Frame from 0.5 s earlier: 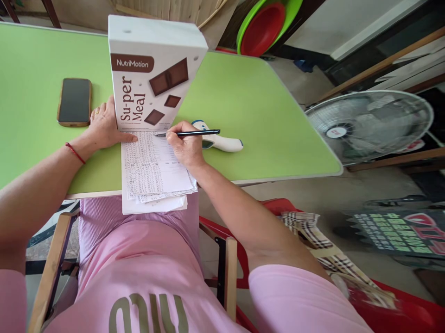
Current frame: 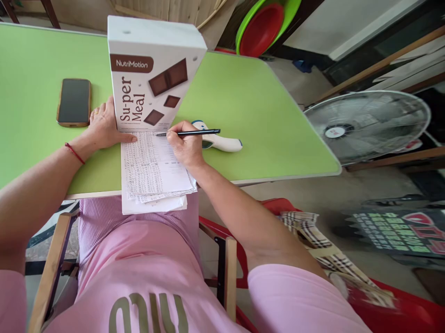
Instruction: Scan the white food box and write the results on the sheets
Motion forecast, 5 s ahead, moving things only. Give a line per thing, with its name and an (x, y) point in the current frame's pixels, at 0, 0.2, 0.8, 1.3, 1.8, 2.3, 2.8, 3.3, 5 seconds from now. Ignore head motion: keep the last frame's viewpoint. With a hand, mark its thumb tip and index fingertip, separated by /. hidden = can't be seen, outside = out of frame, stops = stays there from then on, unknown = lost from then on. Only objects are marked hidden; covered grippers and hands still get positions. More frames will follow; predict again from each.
black pen: (188, 133) (189, 133) (191, 133) (191, 132) (190, 132) (192, 132) (169, 161) (158, 164) (158, 164)
white and blue handheld scanner: (216, 141) (216, 141) (216, 141) (216, 141) (216, 141) (216, 141) (216, 141) (205, 137) (169, 167)
left hand: (134, 142)/(122, 101) (134, 141)/(122, 100) (133, 142)/(121, 102) (134, 141)/(123, 101) (134, 143)/(123, 103) (133, 143)/(121, 104) (141, 124)/(125, 89) (138, 116)/(124, 99) unknown
right hand: (167, 132)/(170, 136) (167, 133)/(171, 137) (170, 131)/(174, 135) (169, 131)/(172, 136) (169, 131)/(171, 136) (171, 131)/(172, 135) (175, 143)/(166, 145) (203, 149)/(197, 130) (162, 174)/(155, 167)

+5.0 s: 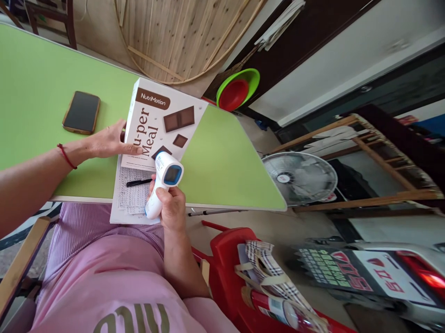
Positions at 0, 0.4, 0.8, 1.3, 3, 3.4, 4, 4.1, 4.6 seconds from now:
white Super Meal food box: hidden (161, 124) (162, 125) (155, 99) (160, 105) stops
black pen: (141, 182) (141, 182) (141, 182) (141, 182) (141, 182) (141, 182) (151, 179) (149, 176) (188, 157)
white and blue handheld scanner: (162, 182) (161, 183) (164, 182) (186, 158) (194, 161) stops
right hand: (154, 188)/(147, 181) (153, 188)/(149, 191) (156, 189)/(149, 186) (182, 166)/(188, 154) unknown

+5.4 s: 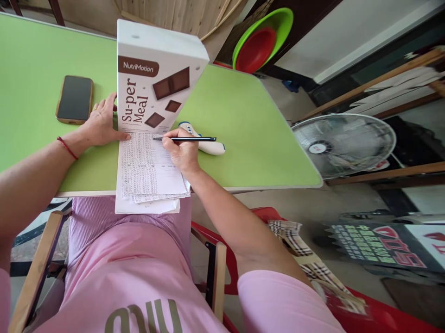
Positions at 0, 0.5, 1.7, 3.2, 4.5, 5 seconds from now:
white Super Meal food box: (157, 77) (157, 77) (157, 77) (157, 77) hidden (156, 68)
black pen: (185, 139) (184, 139) (186, 138) (189, 138) (159, 161) (151, 167)
white and blue handheld scanner: (204, 144) (204, 144) (204, 144) (204, 144) (204, 144) (194, 138)
right hand: (162, 137)/(164, 142) (161, 138)/(163, 142) (163, 137)/(165, 142) (166, 135)/(168, 140) (175, 149)/(166, 150) (195, 146)/(192, 128)

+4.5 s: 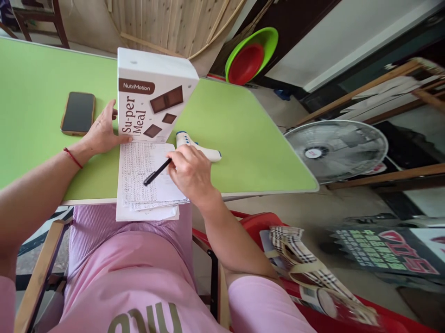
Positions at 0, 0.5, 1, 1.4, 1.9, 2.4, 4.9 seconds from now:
white Super Meal food box: hidden (155, 88) (153, 107) (156, 116) (157, 116) (156, 116) (150, 96)
black pen: (159, 170) (151, 176) stops
white and blue handheld scanner: (197, 149) (191, 148) (213, 136) (173, 179) (167, 179) (166, 178) (197, 149)
right hand: (174, 158)/(165, 159) (193, 155)/(190, 138) (199, 153)/(207, 139) (163, 191)/(162, 189) (158, 184)/(154, 187) (155, 183)/(153, 187) (170, 168)/(164, 170)

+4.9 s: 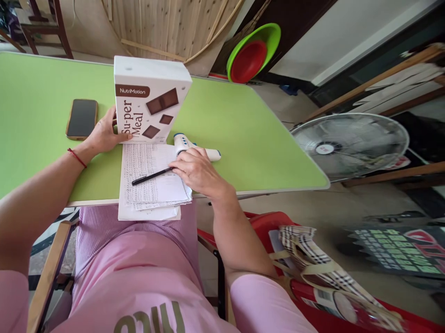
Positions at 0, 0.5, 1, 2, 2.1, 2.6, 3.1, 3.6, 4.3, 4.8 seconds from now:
black pen: (154, 175) (202, 152) (186, 153) (181, 154) (181, 154) (182, 154) (184, 154) stops
left hand: (136, 138)/(128, 113) (132, 155)/(128, 116) unknown
right hand: (172, 168)/(166, 171) (168, 149)/(168, 150) (165, 152)/(167, 153) (162, 152)/(165, 154) (162, 152)/(165, 155) (163, 151)/(165, 154) stops

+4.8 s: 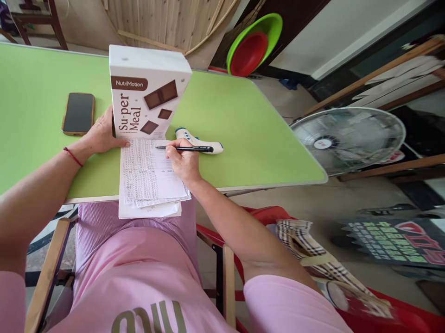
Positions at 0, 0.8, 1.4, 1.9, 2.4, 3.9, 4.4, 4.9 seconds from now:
white Super Meal food box: (147, 92) (147, 92) (147, 92) (147, 92) (145, 92) (155, 108) stops
black pen: (185, 148) (184, 148) (184, 148) (185, 148) (164, 171) (145, 172) stops
white and blue handheld scanner: (198, 142) (198, 142) (198, 142) (198, 142) (198, 142) (166, 167) stops
left hand: (128, 148)/(126, 111) (128, 148)/(126, 112) (128, 147)/(126, 111) (129, 147)/(125, 111) (135, 136)/(124, 103) (138, 149)/(133, 129) stops
right hand: (165, 146)/(167, 149) (164, 146)/(167, 149) (164, 146)/(167, 149) (165, 145)/(167, 149) (169, 159)/(162, 161) (158, 174)/(155, 180) stops

